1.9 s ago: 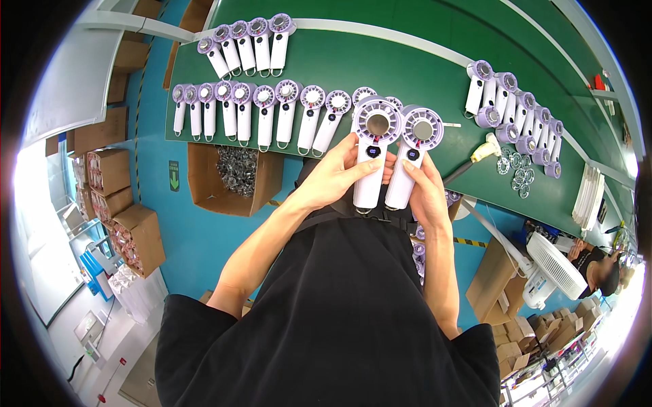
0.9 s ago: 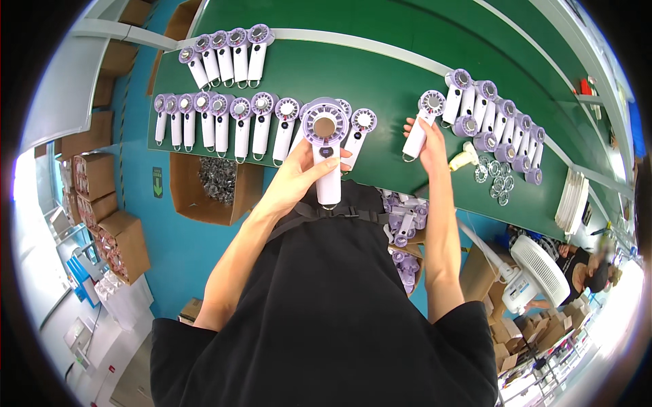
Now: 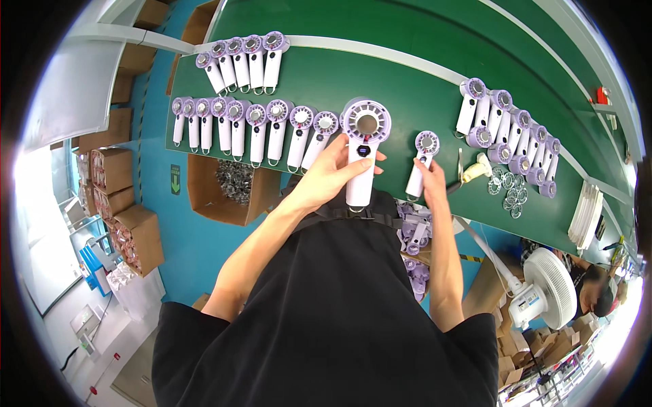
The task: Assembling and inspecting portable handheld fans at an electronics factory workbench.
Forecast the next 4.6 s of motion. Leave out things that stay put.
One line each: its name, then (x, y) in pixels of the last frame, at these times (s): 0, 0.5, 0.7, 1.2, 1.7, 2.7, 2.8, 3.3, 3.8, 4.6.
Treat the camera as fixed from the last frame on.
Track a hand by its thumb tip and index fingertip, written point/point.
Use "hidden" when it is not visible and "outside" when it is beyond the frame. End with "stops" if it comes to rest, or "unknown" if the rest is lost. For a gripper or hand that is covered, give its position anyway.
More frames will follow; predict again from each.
white and purple handheld fan: (363, 152) (335, 166) (329, 178) (354, 164) (392, 158) stops
white and purple handheld fan: (422, 163) (406, 167) (406, 167) (413, 165) (417, 164) (409, 166) stops
white and purple handheld fan: (469, 107) (469, 107) (469, 107) (469, 107) (469, 107) (470, 108) (474, 108) (419, 87) (372, 116) (334, 129)
white and purple handheld fan: (481, 121) (481, 121) (481, 121) (481, 121) (481, 121) (481, 121) (481, 121) (481, 121) (478, 122) (439, 90)
left hand: (370, 160)/(371, 143) (349, 169)/(349, 149) (332, 173)/(333, 154) (356, 170)/(357, 158) (397, 161)/(393, 153) (384, 159)/(381, 156) (393, 157)/(390, 156) (413, 103)/(410, 97) (375, 124)/(378, 119) (352, 132)/(356, 119)
right hand: (415, 160)/(416, 158) (415, 148)/(430, 135) (303, 150)/(306, 124) (406, 161)/(419, 160) (405, 170)/(424, 165) (471, 108)/(483, 111) (465, 109)/(481, 113) (411, 100)/(427, 94) (481, 121)/(469, 108) (436, 98)/(433, 82)

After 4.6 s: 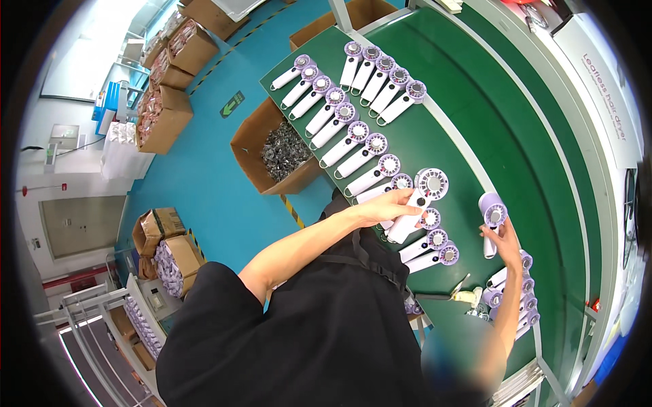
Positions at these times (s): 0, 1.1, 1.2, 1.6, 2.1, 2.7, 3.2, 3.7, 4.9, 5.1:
white and purple handheld fan: (419, 203) (446, 217) (446, 217) (443, 219) (438, 219) (447, 201) (450, 160) (440, 148) stops
white and purple handheld fan: (492, 225) (463, 245) (463, 245) (459, 244) (455, 243) (461, 226) (464, 188) (451, 169) (452, 162) (452, 162)
left hand: (421, 211)/(428, 202) (439, 218)/(444, 211) (439, 219)/(446, 212) (437, 222)/(444, 215) (432, 222)/(439, 215) (442, 205)/(447, 202) (449, 166)/(450, 166) (438, 154)/(439, 156) (541, 245)/(545, 255) outside/(549, 395)
right hand: (485, 228)/(491, 215) (456, 243)/(458, 232) (457, 244)/(458, 233) (451, 243)/(452, 232) (448, 242)/(448, 231) (455, 226)/(457, 215) (461, 186)/(459, 183) (448, 169)/(446, 166) (501, 267)/(510, 281) (500, 265)/(512, 274)

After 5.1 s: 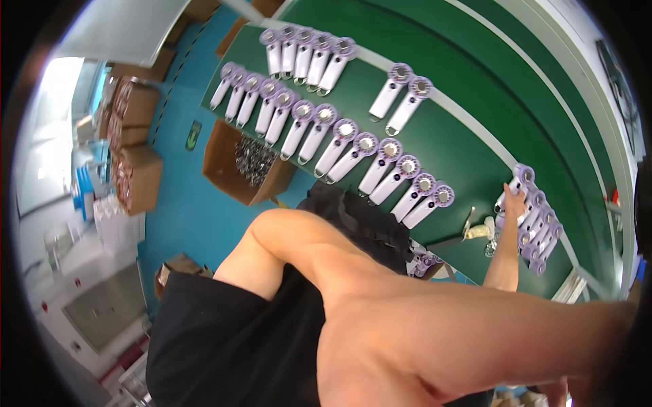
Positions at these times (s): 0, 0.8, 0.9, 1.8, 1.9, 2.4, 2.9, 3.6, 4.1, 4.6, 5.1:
white and purple handheld fan: (514, 187) (517, 175) (517, 173) (450, 144) (447, 149) (445, 150) (407, 119) (389, 176) (387, 187) stops
white and purple handheld fan: hidden hidden hidden (475, 156) (472, 156) (468, 158) (467, 158) (455, 193) (427, 202) stops
left hand: outside/(556, 396) (378, 316)/(399, 388) (454, 320)/(451, 387) (445, 149)/(444, 151) (446, 153)/(440, 157) (452, 150)/(444, 158) (408, 122)/(407, 125) (394, 181)/(400, 168) (394, 191)/(401, 177) stops
right hand: (502, 184)/(519, 189) (496, 183)/(512, 186) (496, 185)/(511, 187) (452, 163)/(460, 149) (448, 165)/(458, 150) (478, 183)/(478, 181) (470, 151)/(462, 151) (451, 194)/(448, 182) (421, 205)/(420, 187) (420, 203)/(415, 188) (420, 202)/(413, 187)

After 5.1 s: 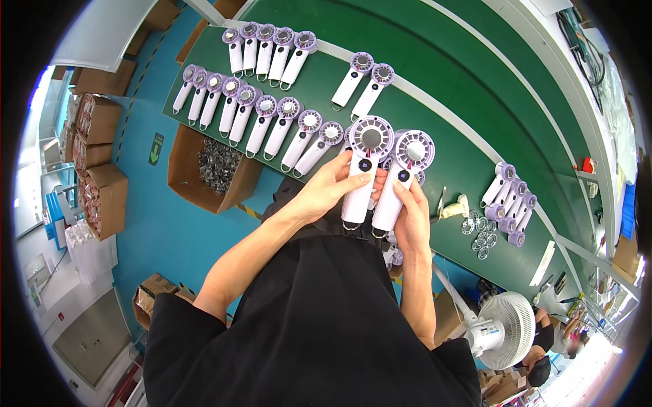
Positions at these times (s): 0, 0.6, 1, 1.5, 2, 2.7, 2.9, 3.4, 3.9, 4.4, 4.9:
white and purple handheld fan: (364, 168) (364, 167) (364, 166) (364, 166) (357, 157) (363, 157) (363, 156) (385, 127) (397, 108) stops
white and purple handheld fan: (402, 179) (403, 179) (404, 179) (406, 179) (417, 182) (418, 180) (419, 181) (430, 184) (439, 188) (445, 187) (359, 129)

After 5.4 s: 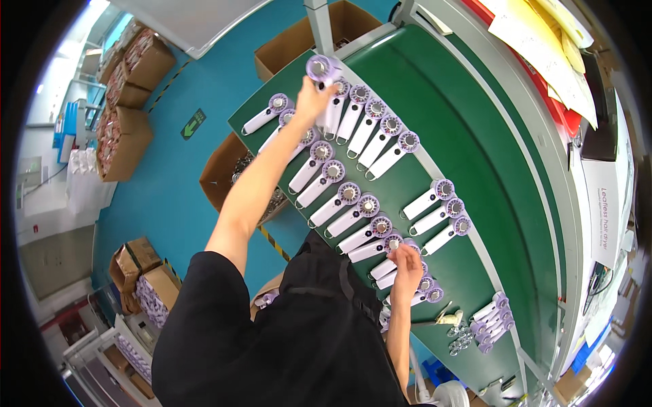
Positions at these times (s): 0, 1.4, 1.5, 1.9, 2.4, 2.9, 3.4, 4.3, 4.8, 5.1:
white and purple handheld fan: (488, 308) (480, 300) (480, 303) (472, 272) (456, 261) (457, 278) (439, 296) (438, 303) stops
white and purple handheld fan: (486, 322) (485, 311) (485, 312) (479, 286) (470, 286) (467, 295) (467, 308) (455, 321) stops
left hand: (337, 86)/(318, 81) (348, 189)/(346, 184) (367, 204)/(366, 198) (455, 279)/(450, 266) (458, 264)/(449, 255) (455, 279)/(451, 271) (434, 296)/(437, 284) (436, 304)/(439, 288) stops
right hand: (400, 250)/(400, 244) (473, 297)/(480, 303) (474, 299)/(478, 306) (461, 273)/(469, 277) (464, 294)/(473, 284) (467, 286)/(464, 289) (463, 305)/(462, 295) (447, 313)/(446, 301) (446, 314)/(446, 302) (448, 319)/(447, 305)

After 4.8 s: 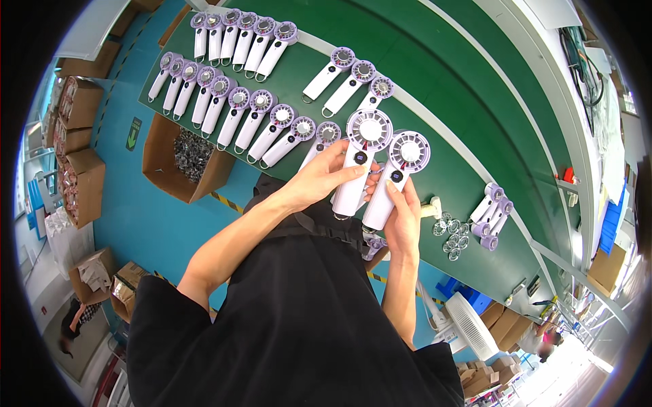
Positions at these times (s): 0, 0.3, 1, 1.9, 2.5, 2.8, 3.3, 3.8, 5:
white and purple handheld fan: (360, 160) (354, 161) (356, 156) (355, 158) (358, 159) (367, 148) (391, 120) (382, 121) (389, 120)
white and purple handheld fan: (395, 178) (400, 184) (474, 242) (397, 177) (397, 175) (409, 166) (416, 143) (404, 133) (407, 133)
left hand: (362, 166)/(366, 148) (358, 168)/(361, 150) (358, 164)/(360, 149) (358, 164)/(360, 149) (362, 166)/(363, 151) (372, 158)/(371, 146) (395, 129)/(386, 116) (385, 128)/(376, 114) (343, 144)/(343, 142)
right hand: (390, 181)/(386, 168) (396, 188)/(392, 173) (468, 282)/(454, 222) (392, 182)/(383, 169) (391, 181)/(383, 168) (403, 172)/(397, 161) (402, 138)/(412, 145) (388, 131)/(400, 138) (470, 209)/(487, 214)

